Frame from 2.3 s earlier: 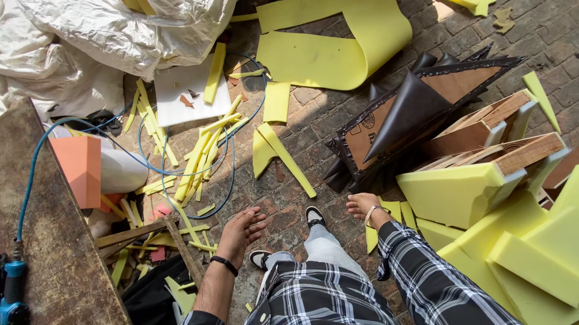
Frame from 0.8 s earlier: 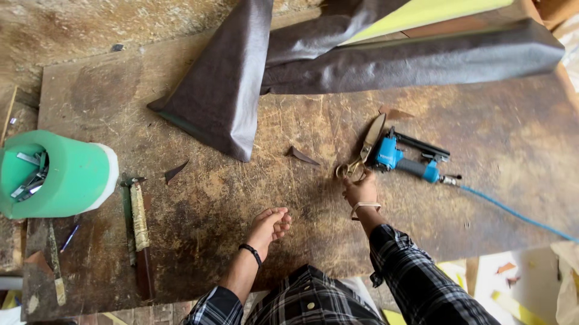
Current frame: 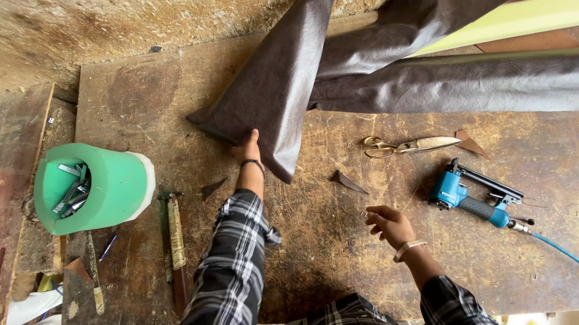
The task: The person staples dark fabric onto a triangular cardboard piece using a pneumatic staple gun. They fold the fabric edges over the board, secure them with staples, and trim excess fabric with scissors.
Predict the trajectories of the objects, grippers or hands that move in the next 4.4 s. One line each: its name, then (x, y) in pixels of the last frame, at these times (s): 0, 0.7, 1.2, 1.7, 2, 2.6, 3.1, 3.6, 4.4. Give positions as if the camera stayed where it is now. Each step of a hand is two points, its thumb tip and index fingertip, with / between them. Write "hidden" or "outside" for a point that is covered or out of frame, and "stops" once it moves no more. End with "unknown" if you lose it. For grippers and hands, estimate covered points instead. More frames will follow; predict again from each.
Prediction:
triangular board covered with dark brown leather: (271, 95) (347, 204) (382, 248) (392, 292) (391, 289) (376, 281) (387, 278) (395, 280) (436, 293)
left hand: (256, 129)/(232, 146) (280, 203)/(286, 201) (310, 245)/(307, 226) (277, 275)/(278, 262) (309, 279)/(293, 266) (302, 271)/(297, 263) (317, 267)/(304, 251) (488, 265)/(478, 248) (471, 262)/(469, 236)
right hand: (370, 216)/(366, 210) (478, 209)/(442, 188) (557, 270)/(543, 259) (527, 285)/(519, 277) (509, 282)/(512, 271) (495, 279)/(495, 278) (511, 276)/(514, 271) (517, 289)/(525, 286) (508, 291)/(511, 296)

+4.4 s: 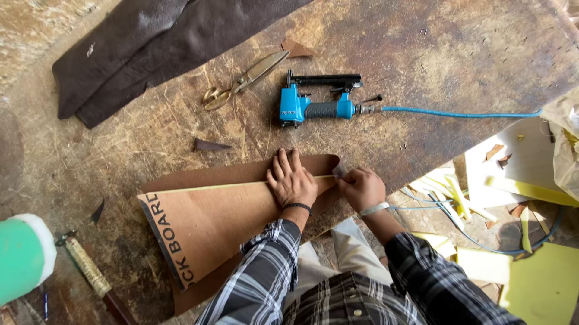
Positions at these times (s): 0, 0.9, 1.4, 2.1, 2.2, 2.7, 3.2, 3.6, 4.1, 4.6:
triangular board covered with dark brown leather: (226, 217) (223, 216) (230, 212) (231, 212) (232, 211) (225, 219) (219, 217) stops
blue pneumatic staple gun: (318, 101) (318, 101) (318, 101) (318, 101) (318, 101) (318, 101) (318, 101) (318, 101) (321, 113) (366, 188)
left hand: (305, 167)/(294, 145) (324, 187)/(318, 160) (325, 181)/(316, 167) (327, 176)/(316, 165) (326, 170)/(318, 168) (322, 170)/(318, 170) (327, 170)/(326, 164) (330, 173)/(322, 165) (329, 176)/(322, 164) (329, 179)/(324, 162)
right hand: (341, 176)/(347, 178) (331, 191)/(340, 169) (346, 166)/(353, 165) (349, 161)/(353, 161) (350, 159)/(352, 160) (338, 165)/(343, 164) (323, 193)/(328, 167) (321, 131)/(324, 104) (325, 133)/(330, 106) (355, 202)/(363, 202)

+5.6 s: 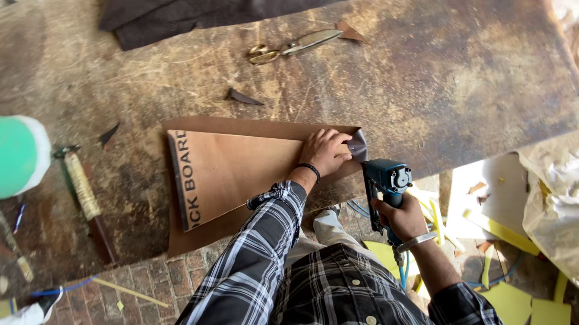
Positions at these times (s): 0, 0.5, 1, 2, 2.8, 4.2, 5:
triangular board covered with dark brown leather: (240, 172) (252, 172) (269, 172) (249, 167) (252, 169) (255, 174) (199, 178)
blue pneumatic staple gun: (389, 194) (289, 191) (254, 169) (264, 165) (232, 146) (278, 186) (359, 146)
left hand: (346, 154)/(346, 139) (190, 182)/(179, 176) (193, 144)/(182, 126) (188, 134)/(189, 136) (209, 156)/(203, 143) (211, 158)/(198, 131) (200, 244)/(175, 254)
right hand: (375, 203)/(382, 206) (287, 210)/(290, 182) (247, 188)/(240, 173) (199, 167)/(196, 134) (227, 166)/(240, 147) (270, 197)/(284, 197) (335, 168)/(334, 156)

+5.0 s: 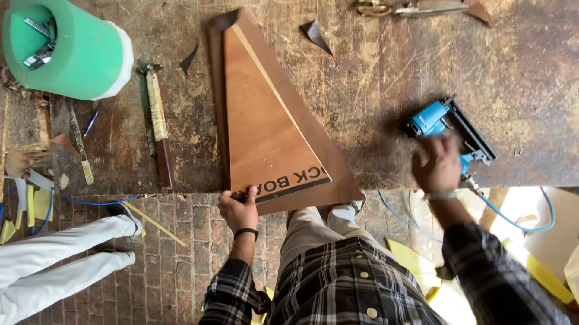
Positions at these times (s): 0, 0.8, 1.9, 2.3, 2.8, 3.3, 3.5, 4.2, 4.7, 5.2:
triangular board covered with dark brown leather: (267, 126) (259, 129) (261, 123) (261, 124) (261, 124) (262, 123) (261, 125) (260, 118) stops
blue pneumatic staple gun: (450, 137) (450, 137) (450, 137) (450, 137) (450, 137) (450, 137) (450, 137) (450, 137) (441, 130) (346, 172)
left hand: (255, 190)/(229, 193) (322, 163)/(282, 125) (325, 166)/(283, 122) (324, 167)/(283, 121) (322, 166)/(283, 122) (316, 164)/(285, 122) (322, 158)/(285, 121) (314, 157)/(282, 118) (314, 157)/(283, 120) (310, 155)/(282, 118)
right hand: (415, 151)/(419, 138) (350, 172)/(353, 174) (353, 163)/(350, 162) (337, 163)/(346, 160) (342, 167)/(346, 165) (318, 160)/(323, 148) (317, 163)/(324, 142) (366, 155)/(370, 141) (425, 148)/(454, 123) (347, 191)/(354, 197)

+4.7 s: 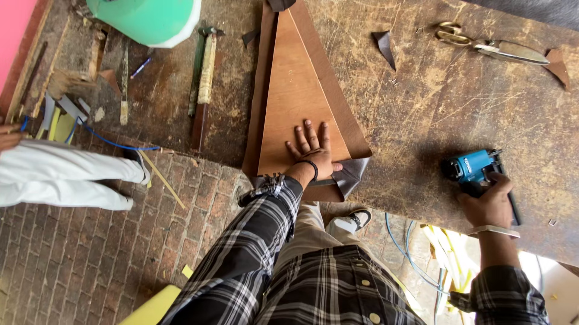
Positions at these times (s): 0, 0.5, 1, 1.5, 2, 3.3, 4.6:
triangular board covered with dark brown leather: (300, 116) (301, 112) (299, 114) (293, 120) (295, 119) (293, 117) (307, 131)
blue pneumatic staple gun: (481, 181) (370, 192) (405, 191) (474, 198) (474, 198) (435, 198) (489, 197)
left hand: (343, 167)/(323, 122) (339, 164)/(323, 120) (337, 162)/(323, 118) (346, 160)/(324, 118) (353, 172)/(344, 127) (346, 160)/(351, 136) (374, 143)/(363, 111)
right hand: (458, 193)/(497, 178) (364, 210)/(370, 219) (388, 202)/(402, 197) (399, 198)/(406, 186) (352, 185)/(349, 198) (414, 209)/(431, 202) (427, 195)/(443, 188)

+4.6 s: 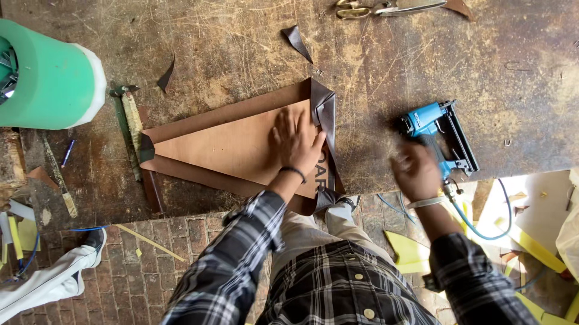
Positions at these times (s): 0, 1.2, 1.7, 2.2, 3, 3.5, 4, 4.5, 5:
triangular board covered with dark brown leather: (258, 146) (285, 139) (281, 134) (269, 136) (269, 141) (273, 142) (278, 154) (271, 155) (268, 153)
blue pneumatic staple gun: (439, 140) (439, 140) (439, 140) (433, 133) (359, 152) (417, 134) (431, 144) stops
left hand: (323, 132)/(301, 107) (363, 115)/(361, 121) (355, 125)/(357, 130) (334, 140)/(348, 132) (333, 144)/(339, 139) (337, 138)/(340, 118) (352, 144)/(327, 105) (342, 151)/(333, 112) (343, 137)/(332, 111)
right hand: (389, 160)/(400, 147) (362, 142)/(365, 143) (359, 141)/(364, 137) (406, 155)/(446, 131) (351, 164)/(354, 171) (400, 154)/(426, 131) (350, 164)/(350, 176) (349, 151)/(346, 159) (386, 151)/(400, 139)

